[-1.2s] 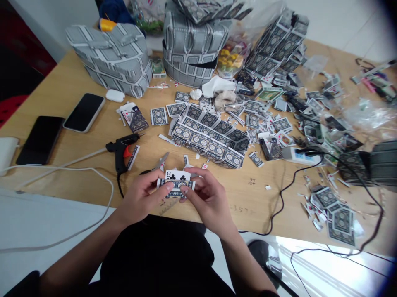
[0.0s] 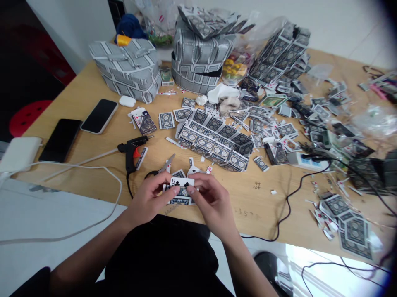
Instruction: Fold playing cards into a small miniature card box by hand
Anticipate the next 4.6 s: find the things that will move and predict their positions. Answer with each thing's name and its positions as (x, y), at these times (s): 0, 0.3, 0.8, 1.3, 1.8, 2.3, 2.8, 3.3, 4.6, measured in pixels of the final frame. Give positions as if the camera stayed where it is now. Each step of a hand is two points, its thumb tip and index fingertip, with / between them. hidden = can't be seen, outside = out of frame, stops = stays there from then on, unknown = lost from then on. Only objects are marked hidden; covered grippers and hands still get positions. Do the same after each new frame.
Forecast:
folded playing card piece: (181, 191) (182, 190) (183, 189) (184, 190) (183, 191) (183, 193) (182, 193) (182, 192) (180, 199)
left hand: (178, 186)/(172, 193) (179, 187)/(173, 193) (178, 186)/(180, 187) (178, 186)/(180, 187) (178, 186)/(183, 184) (176, 187)/(180, 189) (174, 185)/(181, 187) (178, 183)/(178, 183) (178, 195)/(179, 196)
right hand: (188, 188)/(188, 178) (185, 189)/(186, 180) (188, 188)/(187, 179) (188, 188)/(188, 180) (187, 188)/(186, 185) (187, 189)/(185, 187) (189, 187)/(185, 185) (191, 187)/(185, 187) (182, 201)/(183, 196)

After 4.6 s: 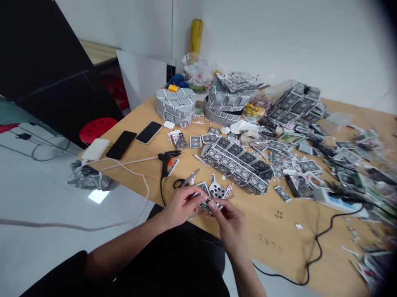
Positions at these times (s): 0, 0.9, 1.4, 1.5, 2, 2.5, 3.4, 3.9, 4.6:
folded playing card piece: (207, 202) (207, 202) (209, 192) (210, 189) (214, 192) (214, 196) (213, 195) (214, 197) (212, 202)
left hand: (206, 197)/(205, 200) (205, 194)/(202, 198) (206, 185)/(205, 189) (207, 183)/(206, 187) (209, 190)/(209, 195) (209, 194)/(206, 197) (208, 194)/(206, 198) (208, 193)/(206, 194) (206, 197)/(197, 203)
right hand: (209, 202)/(208, 201) (219, 199)/(211, 198) (217, 186)/(212, 189) (217, 186)/(213, 186) (220, 188)/(222, 191) (219, 191)/(222, 196) (214, 193)/(218, 192) (214, 195)/(219, 192) (211, 197)/(217, 191)

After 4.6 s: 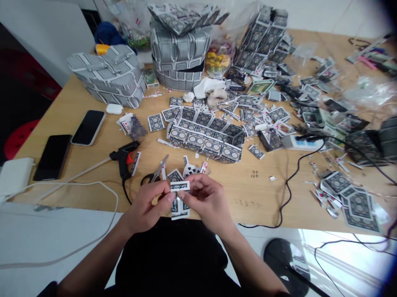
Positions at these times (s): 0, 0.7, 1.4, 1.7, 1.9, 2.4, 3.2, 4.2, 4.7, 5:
folded playing card piece: (180, 199) (181, 199) (183, 193) (181, 193) (180, 199) (180, 192) (182, 190) (178, 192) stops
left hand: (173, 194)/(164, 205) (173, 197)/(164, 210) (178, 198)/(171, 208) (180, 201)/(172, 213) (177, 204)/(162, 215) (179, 195)/(172, 203) (167, 190)/(168, 177) (170, 191)/(175, 190) (172, 189)/(174, 188) (173, 188)/(174, 188)
right hand: (175, 197)/(183, 184) (176, 194)/(184, 184) (181, 188)/(187, 180) (179, 188)/(184, 180) (175, 195)/(180, 192) (179, 189)/(182, 186) (186, 194)/(178, 197) (179, 200)/(180, 186) (174, 217)/(176, 201) (174, 218)/(177, 186)

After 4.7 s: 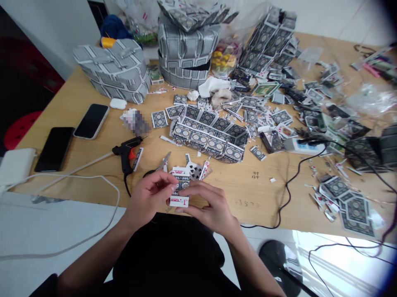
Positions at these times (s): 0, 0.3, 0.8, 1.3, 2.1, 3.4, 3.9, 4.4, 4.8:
folded playing card piece: (180, 187) (180, 188) (182, 190) (182, 191) (181, 188) (187, 188) (190, 188) (185, 192) (184, 194)
left hand: (175, 185)/(177, 185) (176, 185)/(177, 184) (177, 188)/(179, 187) (177, 188)/(180, 187) (176, 186)/(171, 185) (178, 204)/(184, 202) (164, 222)/(163, 223) (172, 217)/(166, 200) (186, 213)/(188, 208)
right hand: (176, 213)/(179, 197) (177, 214)/(180, 183) (188, 181)/(183, 176) (188, 182)/(184, 175) (180, 190)/(188, 191) (185, 182)/(188, 190) (189, 182)/(199, 195) (182, 185)/(187, 193) (182, 186)/(188, 196)

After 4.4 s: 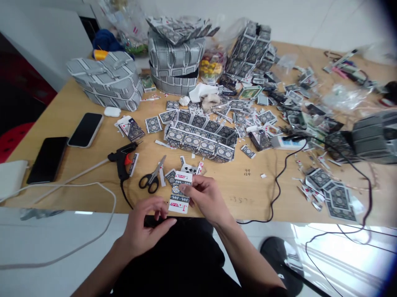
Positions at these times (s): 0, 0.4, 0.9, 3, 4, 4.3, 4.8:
folded playing card piece: (181, 192) (180, 194) (180, 192) (168, 211) (172, 187) (175, 190) (174, 193)
left hand: (170, 217)/(163, 201) (183, 212)/(184, 207) (182, 208)/(174, 208) outside (113, 268)/(105, 280) (173, 206)/(170, 212) (174, 203)/(170, 215)
right hand: (177, 185)/(183, 193) (177, 186)/(184, 196) (175, 188)/(189, 200) (163, 218)/(172, 216) (165, 195)/(181, 198) (169, 198)/(182, 199) (174, 194)/(178, 205)

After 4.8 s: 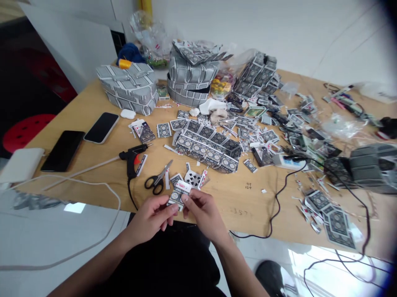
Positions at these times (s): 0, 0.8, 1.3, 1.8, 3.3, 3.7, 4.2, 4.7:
folded playing card piece: (180, 196) (191, 218) (185, 205) (182, 205) (179, 196) (180, 198) (183, 193) (183, 197)
left hand: (180, 205)/(173, 217) (186, 221)/(181, 236) (181, 199)/(180, 198) (179, 196)/(180, 195) (172, 192)/(172, 190) (173, 192)/(181, 194) (175, 195)/(180, 192) (177, 191)/(177, 192)
right hand: (182, 195)/(183, 207) (197, 230)/(192, 217) (187, 202)/(187, 205) (184, 197)/(182, 196) (186, 193)/(181, 192) (187, 195)/(182, 194) (186, 190)/(182, 190) (181, 192)/(180, 190)

